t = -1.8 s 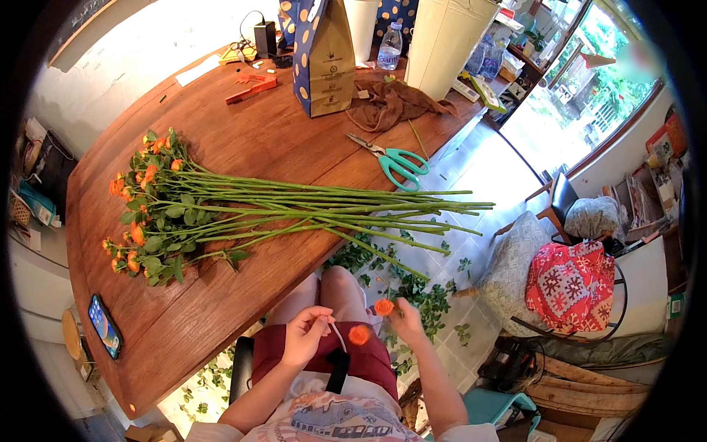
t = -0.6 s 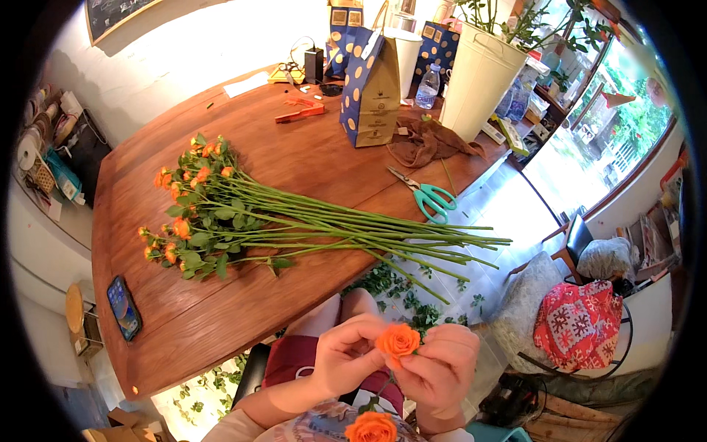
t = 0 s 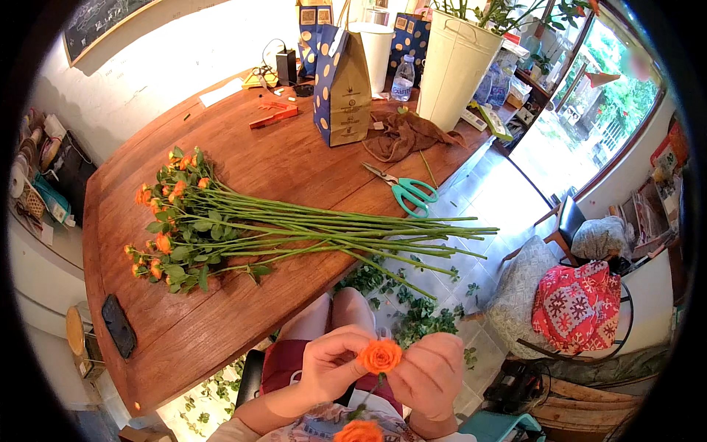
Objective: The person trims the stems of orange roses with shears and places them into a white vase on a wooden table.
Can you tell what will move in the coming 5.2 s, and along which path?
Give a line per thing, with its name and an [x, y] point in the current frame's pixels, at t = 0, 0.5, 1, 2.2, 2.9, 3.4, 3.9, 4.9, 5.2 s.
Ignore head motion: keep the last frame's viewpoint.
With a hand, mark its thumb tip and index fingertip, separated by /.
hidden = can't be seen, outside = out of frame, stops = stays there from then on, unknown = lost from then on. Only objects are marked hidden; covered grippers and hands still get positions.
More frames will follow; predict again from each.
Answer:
orange rose stem with two blooms: [380, 357] [370, 399] [360, 390] [358, 363] [360, 392] [363, 372] [386, 361] [395, 362] [396, 363]
left hand: [374, 362]/[377, 351] [365, 392]/[375, 386] [357, 385]/[365, 379] [363, 419]/[375, 416] [359, 392]/[372, 389] [360, 382]/[382, 375] [375, 367]/[386, 361] [385, 378]/[387, 368] [383, 374]/[389, 361]
right hand: [385, 364]/[395, 361] [391, 375]/[396, 359] [379, 375]/[385, 370] [435, 361]/[437, 368] [365, 402]/[383, 384] [381, 383]/[381, 383] [380, 392]/[403, 375] [392, 393]/[415, 374] [385, 395]/[404, 378]

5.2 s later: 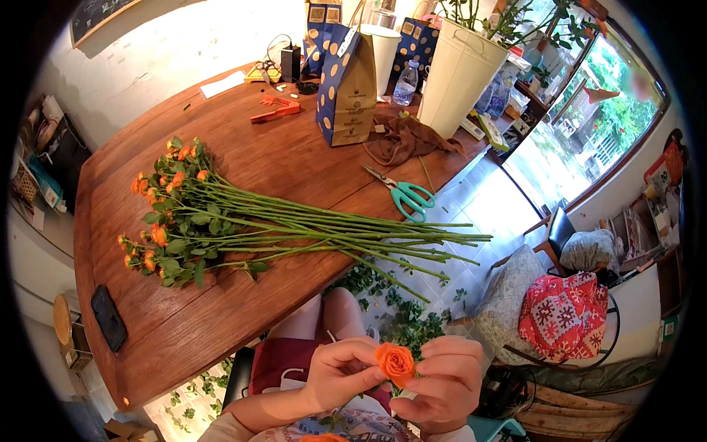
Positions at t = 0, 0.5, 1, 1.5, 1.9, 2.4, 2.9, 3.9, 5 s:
orange rose stem with two blooms: [395, 362] [395, 363] [401, 364] [413, 366] [432, 365] [443, 380] [436, 378] [420, 388] [413, 379]
left hand: [382, 373]/[389, 361] [386, 377]/[387, 364] [388, 374]/[390, 364] [398, 376]/[399, 366] [418, 375]/[418, 363] [426, 390]/[425, 378] [423, 387]/[421, 378] [410, 386]/[410, 375] [407, 383]/[409, 372]
right hand: [385, 394]/[405, 377] [394, 381]/[402, 382] [387, 387]/[400, 384] [394, 387]/[430, 370] [407, 384]/[431, 383] [444, 391]/[447, 393] [427, 405]/[432, 404] [410, 415]/[440, 394] [415, 394]/[414, 394]

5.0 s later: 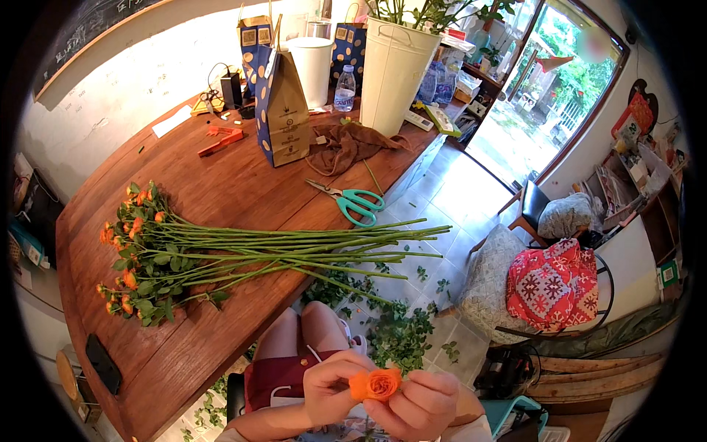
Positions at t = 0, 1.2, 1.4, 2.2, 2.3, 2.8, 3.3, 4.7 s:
orange rose stem with two blooms: [377, 386] [352, 404] [353, 403] [357, 407] stops
left hand: [374, 390]/[373, 378] [354, 400]/[356, 392] [355, 400]/[357, 393] stops
right hand: [379, 400]/[375, 401] [374, 397]/[371, 393] [380, 395]/[367, 399] [391, 397]/[385, 402] [386, 400]/[377, 395] [377, 398]/[360, 393] [381, 407]/[383, 392] [388, 405]/[390, 400]

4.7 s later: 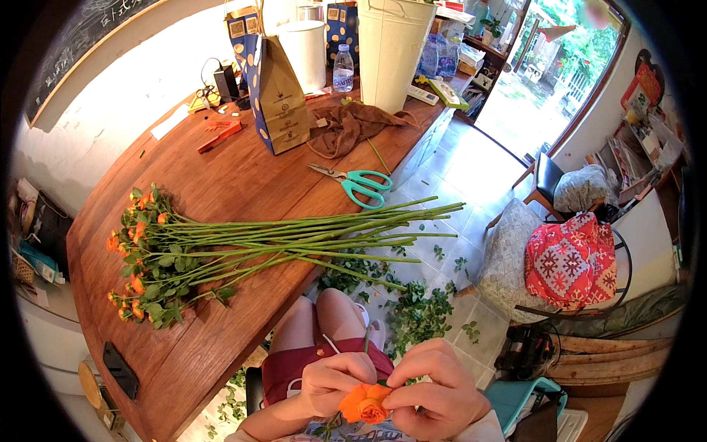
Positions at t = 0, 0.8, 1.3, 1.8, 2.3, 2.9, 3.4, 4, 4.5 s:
orange rose stem with two blooms: [367, 404] [366, 405] [366, 404] [366, 405] [361, 398] [350, 393] [368, 397] [369, 410] [365, 373]
left hand: [365, 399]/[369, 393] [366, 399]/[368, 394] [366, 399]/[367, 393] [366, 399]/[368, 392] [365, 398]/[368, 388] [363, 395]/[365, 386] [369, 400]/[370, 389] [364, 408]/[364, 399] [365, 376]/[365, 367]
right hand: [395, 405]/[397, 401] [399, 409]/[395, 402] [396, 412]/[400, 401] [391, 405]/[392, 399] [378, 401]/[381, 392] [364, 397]/[372, 378] [401, 408]/[409, 391] [396, 433]/[399, 421] [369, 404]/[382, 376]

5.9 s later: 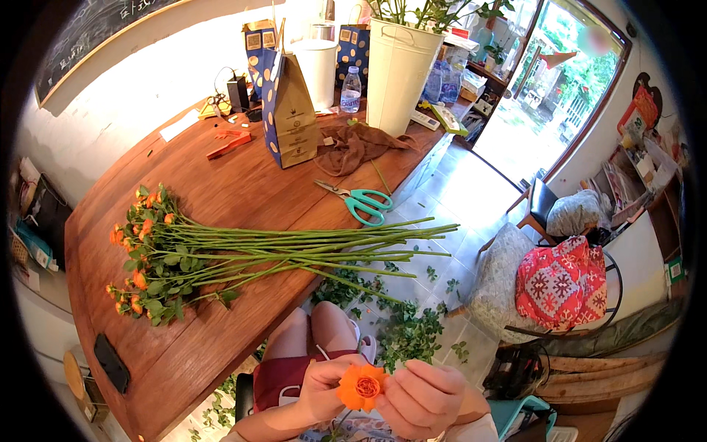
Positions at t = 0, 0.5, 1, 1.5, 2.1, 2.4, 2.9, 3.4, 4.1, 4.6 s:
orange rose stem with two blooms: [362, 388] [356, 394] [363, 397] [364, 399] [366, 406] [365, 411] stops
left hand: [364, 390]/[368, 381] [359, 394]/[368, 386] [362, 395]/[372, 384] [359, 397]/[371, 385] [358, 403]/[369, 393] [355, 408]/[369, 398] stops
right hand: [387, 403]/[387, 396] [388, 412]/[386, 403] [396, 414]/[392, 407] [389, 439]/[385, 413] [386, 432]/[394, 402] [383, 418]/[386, 407] [389, 438]/[391, 423] [390, 430]/[386, 424] [385, 439]/[394, 419] [393, 437]/[400, 415]

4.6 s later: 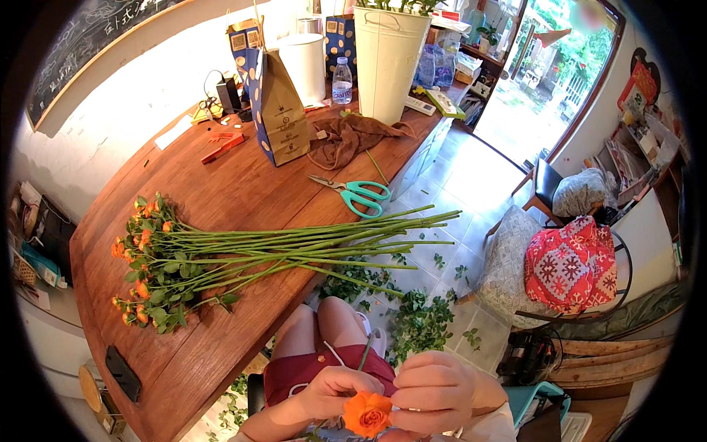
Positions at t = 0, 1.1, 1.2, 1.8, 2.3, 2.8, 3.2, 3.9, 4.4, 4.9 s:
orange rose stem with two blooms: [368, 413] [368, 415] [368, 415] [365, 414] [360, 409] [361, 417] [365, 412] [376, 417] [374, 379] [375, 373]
left hand: [360, 410]/[375, 401] [360, 408]/[376, 402] [360, 409]/[376, 402] [359, 411]/[375, 402] [359, 407]/[377, 397] [355, 414]/[370, 408] [354, 412]/[368, 402] [362, 413]/[376, 405] [369, 384]/[374, 369] [379, 377]/[372, 365]
right hand: [392, 440]/[399, 418] [389, 441]/[395, 416] [390, 441]/[397, 418] [395, 424]/[398, 416] [392, 405]/[387, 405] [394, 398]/[393, 395] [399, 390]/[399, 376] [379, 397]/[378, 375] [401, 369]/[403, 360] [366, 387]/[389, 372]

